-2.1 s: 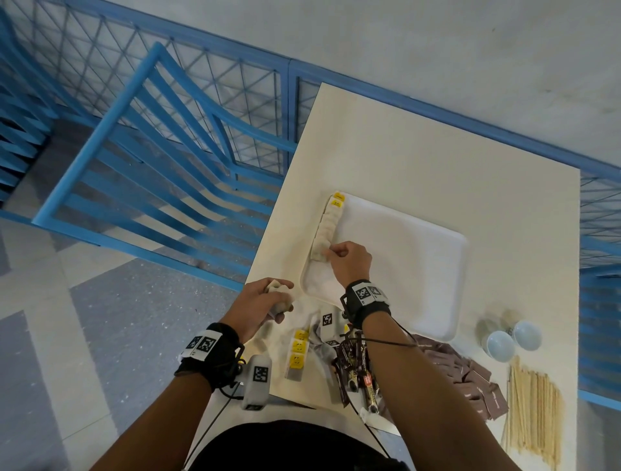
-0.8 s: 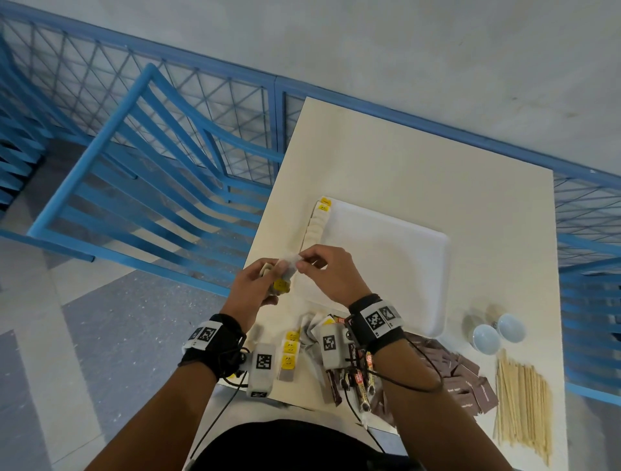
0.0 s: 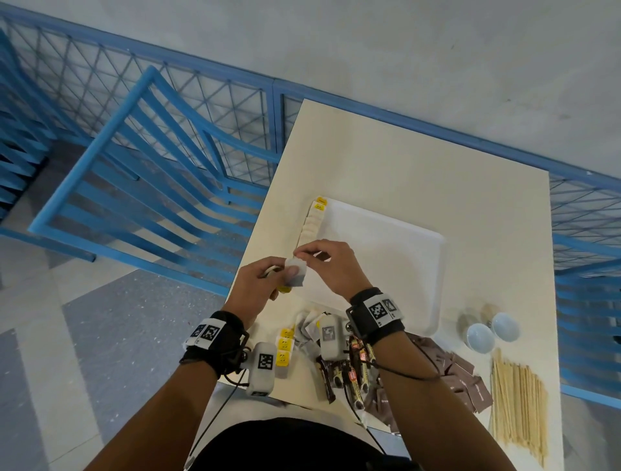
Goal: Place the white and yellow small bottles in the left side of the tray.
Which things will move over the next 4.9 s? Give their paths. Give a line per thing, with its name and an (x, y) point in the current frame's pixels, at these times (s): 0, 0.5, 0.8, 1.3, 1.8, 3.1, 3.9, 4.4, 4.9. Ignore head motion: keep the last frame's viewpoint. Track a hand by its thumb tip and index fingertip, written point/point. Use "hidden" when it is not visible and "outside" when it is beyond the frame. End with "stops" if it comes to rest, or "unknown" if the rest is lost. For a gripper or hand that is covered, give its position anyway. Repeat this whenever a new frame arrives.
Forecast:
small white packet: (296, 271) (291, 264) (288, 268) (285, 269) (288, 267) (266, 253) (275, 262) (282, 267) (291, 278)
white packet with yellow label: (284, 287) (280, 284) (280, 281) (276, 282) (286, 286) (272, 304) (244, 290) (257, 269) (267, 277)
left hand: (293, 268)/(292, 266) (289, 261)/(291, 254) (285, 257)/(284, 260) (283, 257)/(282, 259) (295, 265)/(295, 250) (276, 288)/(278, 289) (239, 286)/(251, 281) (278, 265)/(274, 262) (284, 273)/(281, 279)
right hand: (303, 255)/(297, 253) (297, 270)/(292, 270) (305, 262)/(299, 252) (293, 254)/(298, 240) (295, 256)/(293, 255) (307, 250)/(307, 250) (263, 250)/(260, 249) (282, 255)/(279, 254) (292, 263)/(294, 261)

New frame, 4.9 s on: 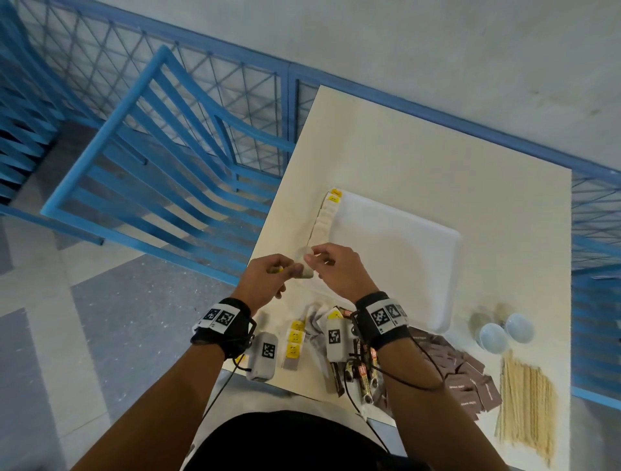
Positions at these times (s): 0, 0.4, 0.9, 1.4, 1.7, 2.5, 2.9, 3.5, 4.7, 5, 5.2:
small white packet: (305, 271) (328, 261) (312, 263) (311, 262) (311, 261) hidden hidden hidden hidden hidden hidden
white packet with yellow label: (281, 269) (282, 289) (275, 281) (276, 280) (277, 279) (296, 257) (313, 254) (295, 261) (306, 264) stops
left hand: (299, 266)/(295, 272) (286, 277)/(285, 283) (274, 278)/(279, 279) (277, 280)/(281, 278) (277, 278)/(281, 276) (293, 263)/(292, 270) (282, 274)/(286, 270) (287, 262)/(291, 261) (291, 267)/(290, 267) (277, 275)/(280, 276) (273, 280)/(279, 276)
right hand: (307, 256)/(309, 254) (330, 265)/(333, 267) (317, 262)/(319, 263) (322, 260)/(324, 259) (325, 259)/(325, 258) (303, 250)/(305, 248) (313, 255)/(316, 256) (299, 258)/(303, 254) (308, 269)/(308, 265) (312, 266)/(317, 265) (309, 262)/(314, 264)

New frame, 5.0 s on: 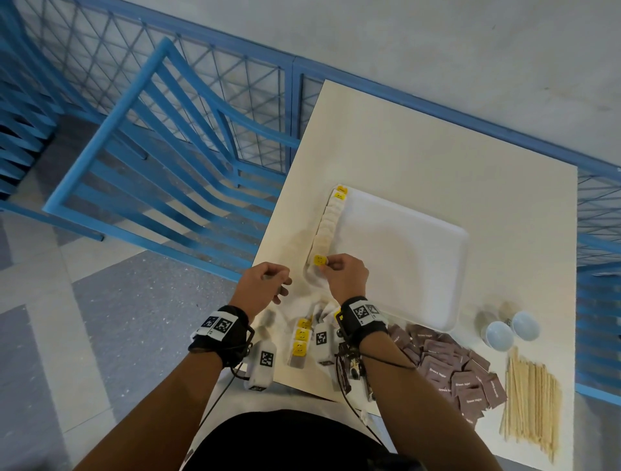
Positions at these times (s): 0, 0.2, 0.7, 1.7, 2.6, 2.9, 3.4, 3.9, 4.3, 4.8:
small white packet: hidden hidden (282, 278) (301, 267) (314, 271) stops
stack of white and yellow packets: (301, 341) (301, 341) (301, 341) (301, 341) (301, 341) (301, 341) (301, 340) (302, 330) (288, 313) (287, 301)
left hand: (284, 273)/(287, 274) (280, 278)/(286, 274) (284, 278)/(282, 265) (291, 259)/(294, 260) (277, 278)/(283, 276) (279, 282)/(286, 280) (302, 353)/(303, 316) (296, 334)/(300, 320) (293, 320)/(284, 317) (290, 305)/(292, 296)
right hand: (319, 264)/(324, 263) (316, 260)/(320, 262) (329, 259)/(336, 254) (312, 269)/(313, 265) (317, 275)/(323, 276) (327, 276)/(331, 274) (338, 323)/(335, 319) (333, 321)/(334, 303) (327, 319)/(335, 317) (322, 319)/(326, 312)

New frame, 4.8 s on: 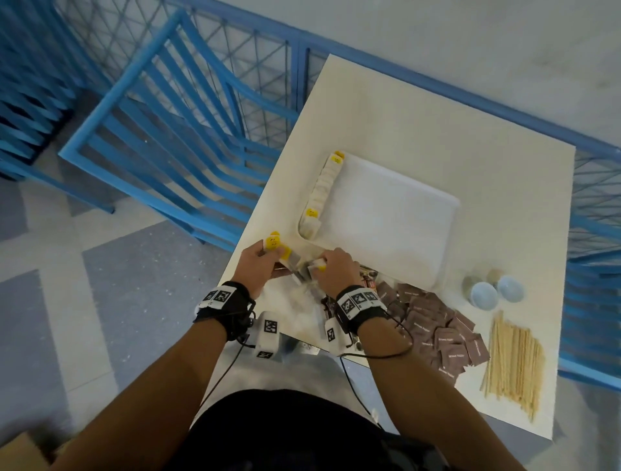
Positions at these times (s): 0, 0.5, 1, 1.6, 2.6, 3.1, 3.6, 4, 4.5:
white packet with yellow label: (318, 265) (330, 243) (333, 219) (353, 214) (355, 221) (354, 210) (356, 179) (353, 162) (352, 161)
stack of white and yellow packets: (278, 247) (299, 224) (312, 217) (332, 211) (335, 212) (331, 203) (308, 198) (296, 192) (299, 193)
left hand: (282, 251)/(284, 244) (302, 228)/(309, 227) (325, 211)/(335, 219) (345, 213)/(349, 217) (347, 218)/(353, 223) (349, 208)/(349, 215) (319, 205)/(322, 210) (308, 200)/(310, 206) (311, 198)/(312, 206)
right hand: (312, 268)/(316, 264) (323, 253)/(331, 243) (334, 221)/(347, 214) (369, 200)/(366, 201) (368, 214)/(364, 211) (364, 212)/(358, 213) (356, 181)/(357, 184) (352, 163)/(356, 164) (357, 162)/(360, 163)

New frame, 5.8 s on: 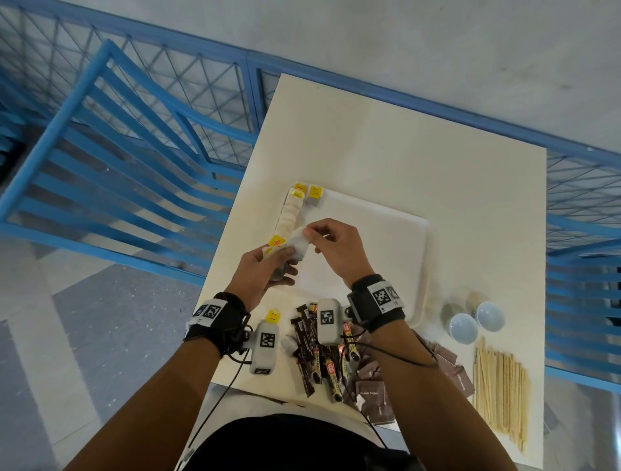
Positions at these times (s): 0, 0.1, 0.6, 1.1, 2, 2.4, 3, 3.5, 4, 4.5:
small white packet: (298, 242) (297, 242) (295, 232) (311, 201) stops
small white packet: hidden hidden hidden hidden hidden (285, 246) (292, 239) (309, 207) stops
stack of white and yellow packets: (276, 246) (275, 245) (270, 240) (258, 249) (269, 239) (270, 242) (266, 243) (256, 247) (260, 243) (266, 247)
left hand: (290, 251)/(294, 254) (289, 250)/(294, 254) (281, 240)/(289, 247) (266, 254)/(274, 255) (275, 246)/(284, 245) (279, 253)/(286, 249) (276, 247)/(282, 251) (257, 250)/(265, 254) (264, 249)/(269, 250) (276, 250)/(282, 251)
right hand: (308, 230)/(308, 230) (307, 229)/(306, 229) (303, 230)/(305, 229) (314, 204)/(317, 205) (273, 238)/(279, 236) (290, 245)/(290, 235) (296, 242)/(300, 240) (312, 212)/(315, 212) (316, 208)/(326, 204) (278, 234)/(279, 237)

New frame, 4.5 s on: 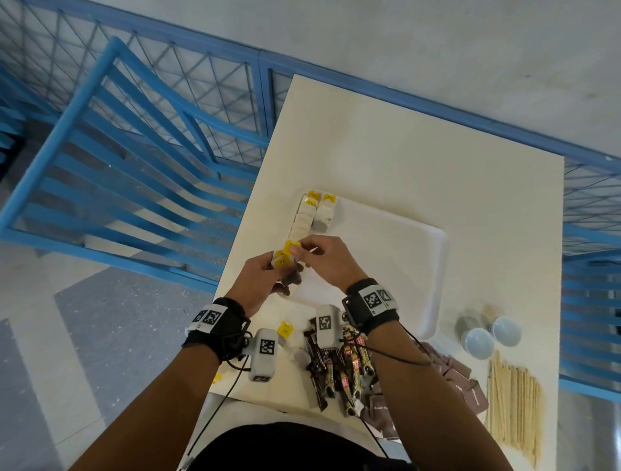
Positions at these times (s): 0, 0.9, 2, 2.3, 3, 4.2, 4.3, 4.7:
white packet with yellow label: (291, 249) (301, 252) (305, 260) (303, 255) (319, 229) stops
white packet with yellow label: hidden hidden hidden hidden hidden (284, 257) (285, 263) (295, 269)
left hand: (292, 263)/(297, 265) (296, 261)/(299, 267) (301, 268)/(298, 270) (302, 262)/(295, 268) (294, 261)/(291, 268) (284, 271)/(287, 264) (286, 272)/(287, 265) (275, 262)/(284, 270)
right hand: (293, 247)/(294, 249) (312, 268)/(312, 261) (313, 250)/(311, 246) (310, 265)/(303, 263) (322, 233)/(322, 236) (300, 254)/(298, 255) (294, 263)/(294, 262) (302, 268)/(304, 267)

